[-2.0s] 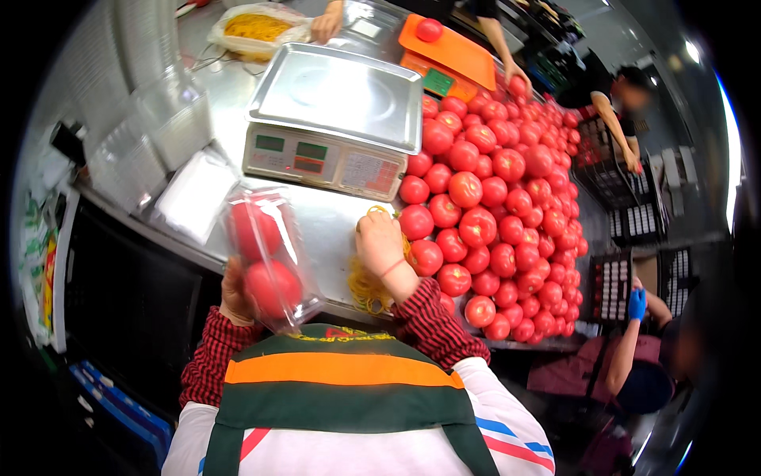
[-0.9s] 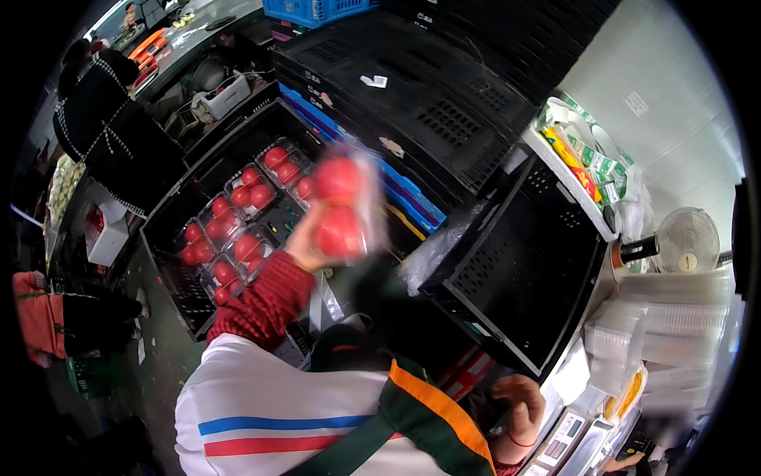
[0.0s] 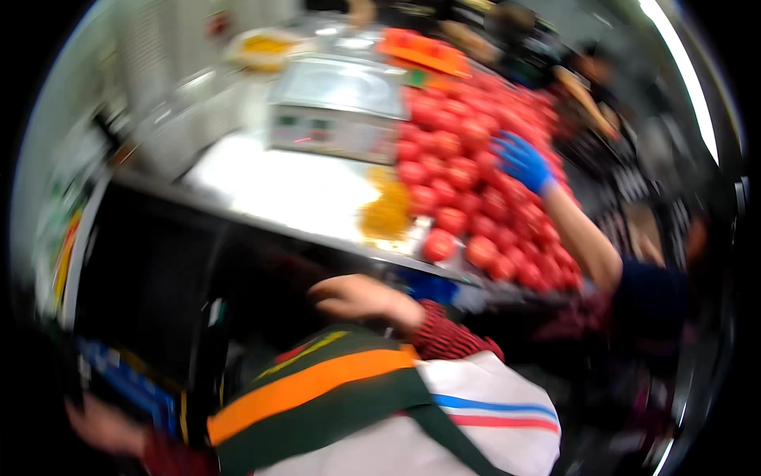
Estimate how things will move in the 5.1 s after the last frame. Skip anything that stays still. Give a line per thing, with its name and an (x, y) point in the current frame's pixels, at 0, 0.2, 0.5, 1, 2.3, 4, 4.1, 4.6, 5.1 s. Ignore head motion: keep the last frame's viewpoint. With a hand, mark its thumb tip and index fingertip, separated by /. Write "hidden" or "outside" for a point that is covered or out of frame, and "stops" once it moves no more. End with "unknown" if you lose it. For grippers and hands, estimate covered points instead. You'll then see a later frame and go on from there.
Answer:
left hand: (89, 375)/(72, 369) (204, 315)/(191, 297) (281, 350)/(276, 335) (319, 394)/(309, 387) outside outside outside outside outside
right hand: (326, 305)/(315, 291) (394, 300)/(386, 288) (362, 300)/(355, 292) (344, 244)/(346, 240) outside outside outside outside outside

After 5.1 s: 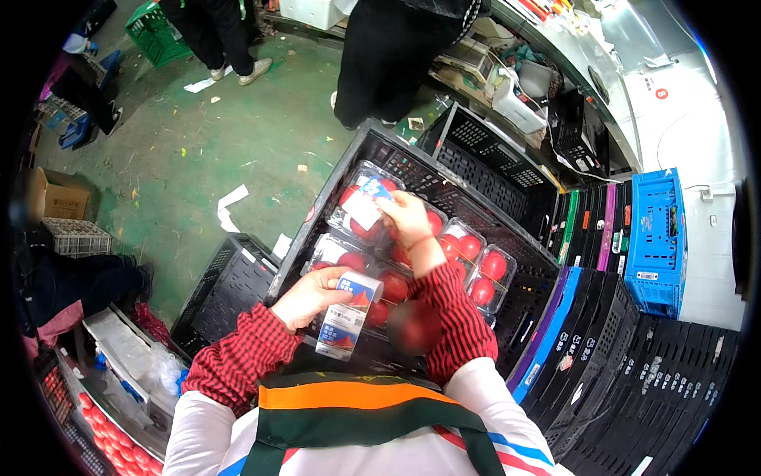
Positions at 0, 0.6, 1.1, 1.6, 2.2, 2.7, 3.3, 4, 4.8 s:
strip of product labels on white backing: (346, 315) (340, 327) (345, 298) (371, 303) (353, 299) (374, 313) (389, 309) (408, 310) (406, 306)
blue and white product sticker: hidden hidden hidden (378, 277) (408, 237) (405, 233) (416, 232) stops
blue and white product sticker: hidden hidden hidden hidden hidden hidden (385, 314) (406, 317) (403, 316)
blue and white product sticker: hidden hidden hidden hidden hidden hidden (368, 352) (392, 355) (389, 353)
left hand: (352, 298)/(357, 272) (360, 256)/(361, 249) (368, 252)/(374, 243) (380, 252)/(386, 262) (346, 234)/(355, 242) (404, 280)/(395, 273) (408, 255)/(404, 263) (409, 286)/(407, 305) (403, 283)/(401, 300)
right hand: (378, 199)/(377, 201) (373, 206)/(379, 201) (395, 203)/(400, 207) (394, 271)/(401, 256) (424, 238)/(421, 236) (414, 229)/(420, 226) (440, 249)/(439, 247) (419, 312)/(427, 302) (417, 309)/(422, 306)

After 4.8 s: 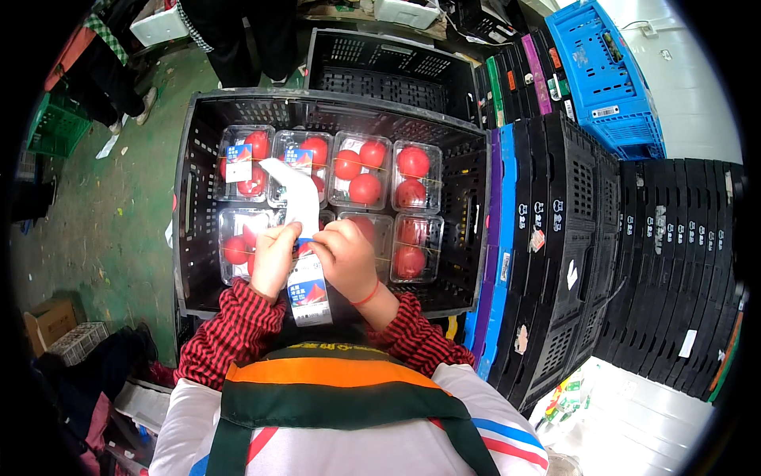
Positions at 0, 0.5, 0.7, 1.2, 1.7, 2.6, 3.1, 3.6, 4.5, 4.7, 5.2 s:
strip of product labels on white backing: (304, 244) (330, 250) (356, 261) (358, 265) (349, 225) (361, 266) (383, 253) (404, 284) (274, 286) (238, 328) (194, 316)
blue and white product sticker: (307, 256) (364, 176) (363, 173) stops
blue and white product sticker: (309, 301) (334, 308) (350, 302) (358, 281) (353, 254) (359, 244) (421, 184) stops
blue and white product sticker: hidden hidden hidden (356, 320) (355, 301) (365, 293) (387, 285) (403, 279) (306, 315) (269, 342) (226, 347)
left hand: (296, 222)/(301, 241) (321, 239)/(320, 239) (356, 239)/(355, 233) (362, 225)/(355, 223) (333, 167)/(352, 178) (343, 210)/(351, 215) (370, 216)/(365, 223) (415, 227)/(406, 221) (230, 286)/(259, 265) (228, 341)/(249, 332) (201, 330)/(216, 318)
right hand: (315, 243)/(317, 237) (372, 170)/(377, 164) (366, 169)/(374, 160) (379, 164)/(386, 161) (359, 242)/(350, 238) (371, 231)/(373, 222) (423, 175)/(431, 169) (424, 178)/(432, 170) (304, 320)/(293, 303) (273, 334)/(267, 319) (237, 341)/(224, 336)

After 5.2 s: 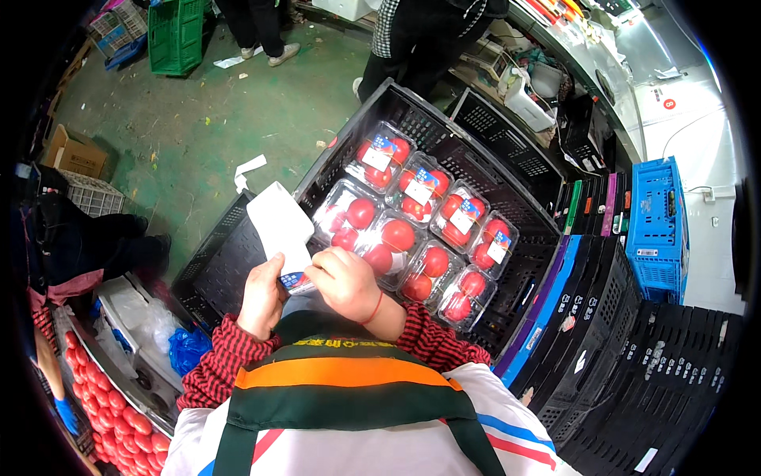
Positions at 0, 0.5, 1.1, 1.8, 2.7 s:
strip of product labels on white backing: (285, 238) (309, 223) (326, 245) (355, 238) (361, 243)
blue and white product sticker: (296, 282) (340, 226) (348, 216) hidden hidden
left hand: (279, 254)/(296, 254) (339, 260)/(329, 266) (345, 247)/(349, 241) (354, 221)/(364, 222) (353, 227)/(363, 239)
right hand: (317, 281)/(311, 269) (347, 225)/(353, 220) (350, 224)/(358, 223) (385, 232)/(379, 224) (378, 261)/(380, 255)

